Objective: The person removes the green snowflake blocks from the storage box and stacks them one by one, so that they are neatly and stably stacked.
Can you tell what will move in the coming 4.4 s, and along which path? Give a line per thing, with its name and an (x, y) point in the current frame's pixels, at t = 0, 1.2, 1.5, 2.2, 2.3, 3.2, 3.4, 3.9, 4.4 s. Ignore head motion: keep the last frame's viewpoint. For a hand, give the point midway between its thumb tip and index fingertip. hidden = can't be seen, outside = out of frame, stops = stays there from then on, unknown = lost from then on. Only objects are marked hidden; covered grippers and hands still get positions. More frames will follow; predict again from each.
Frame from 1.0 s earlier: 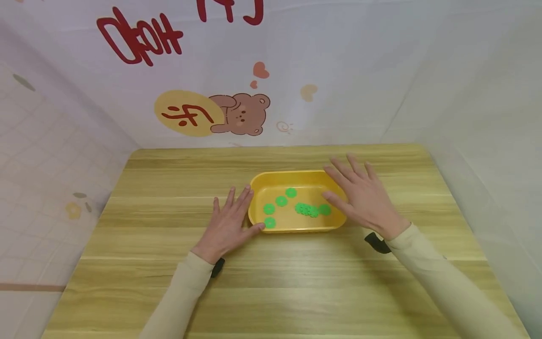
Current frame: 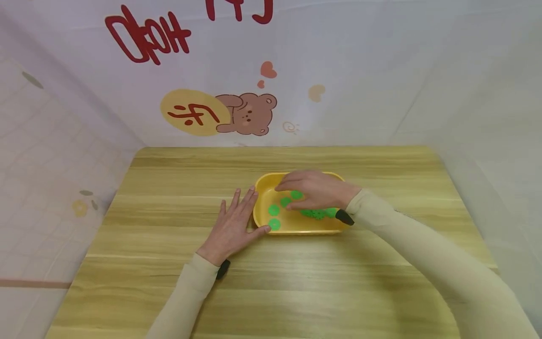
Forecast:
green snowflake block: (274, 210) (273, 212) (275, 211) (279, 202) (279, 200) (296, 197) (301, 199) (322, 204) (350, 214)
right hand: (283, 201) (273, 213) (275, 213) (278, 206) (279, 205) (295, 202) (300, 203) (321, 209) (350, 219)

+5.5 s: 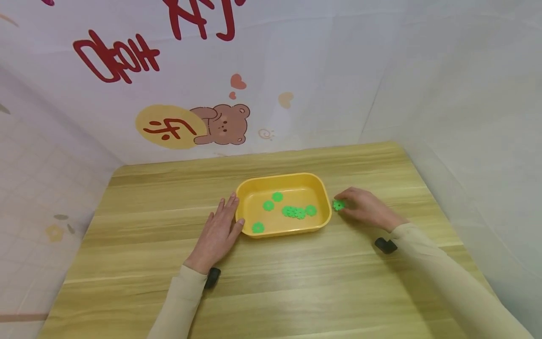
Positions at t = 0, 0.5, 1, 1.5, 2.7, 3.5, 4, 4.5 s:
right hand: (340, 207) (340, 209) (333, 201) (306, 199) (268, 201) (266, 207) stops

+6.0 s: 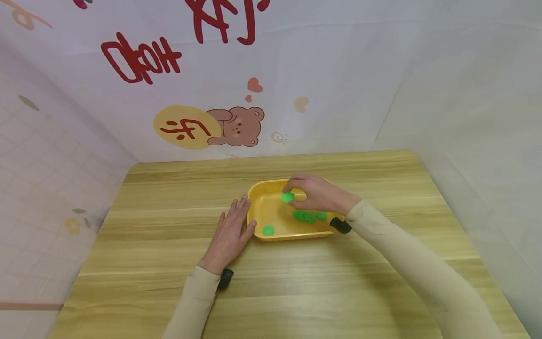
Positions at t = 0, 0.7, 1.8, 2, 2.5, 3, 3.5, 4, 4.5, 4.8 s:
green snowflake block: (287, 197) (301, 197) (331, 199) (335, 198) (346, 200) (350, 206) (350, 211) stops
right hand: (287, 201) (301, 200) (332, 202) (336, 202) (347, 203) (353, 208) (353, 213) stops

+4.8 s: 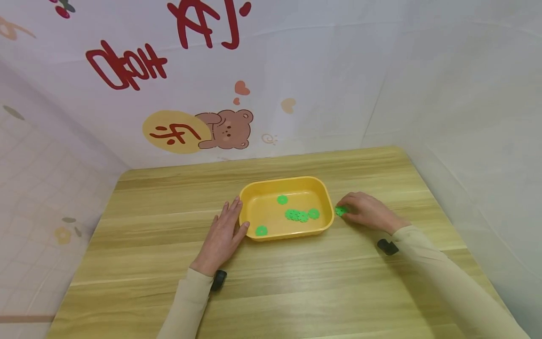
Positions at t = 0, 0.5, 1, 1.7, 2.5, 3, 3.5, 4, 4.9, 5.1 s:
green snowflake block: (261, 231) (261, 231) (261, 231) (261, 231) (261, 231) (261, 231) (261, 231) (260, 231) (262, 226) (263, 219)
right hand: (342, 213) (343, 213) (342, 202) (307, 205) (274, 211) (263, 219) (258, 229) (258, 232) (263, 228) (263, 222)

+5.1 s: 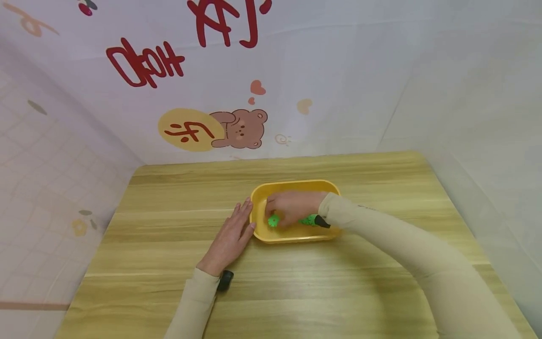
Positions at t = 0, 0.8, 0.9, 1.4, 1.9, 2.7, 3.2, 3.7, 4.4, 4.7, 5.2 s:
green snowflake block: (274, 221) (283, 216) (285, 215) (296, 209) (308, 206) (331, 206) (346, 207) (356, 210) (358, 213) stops
right hand: (274, 224) (284, 219) (286, 218) (296, 214) (310, 211) (332, 209) (346, 210) (357, 213) (361, 215) (360, 217) (356, 217)

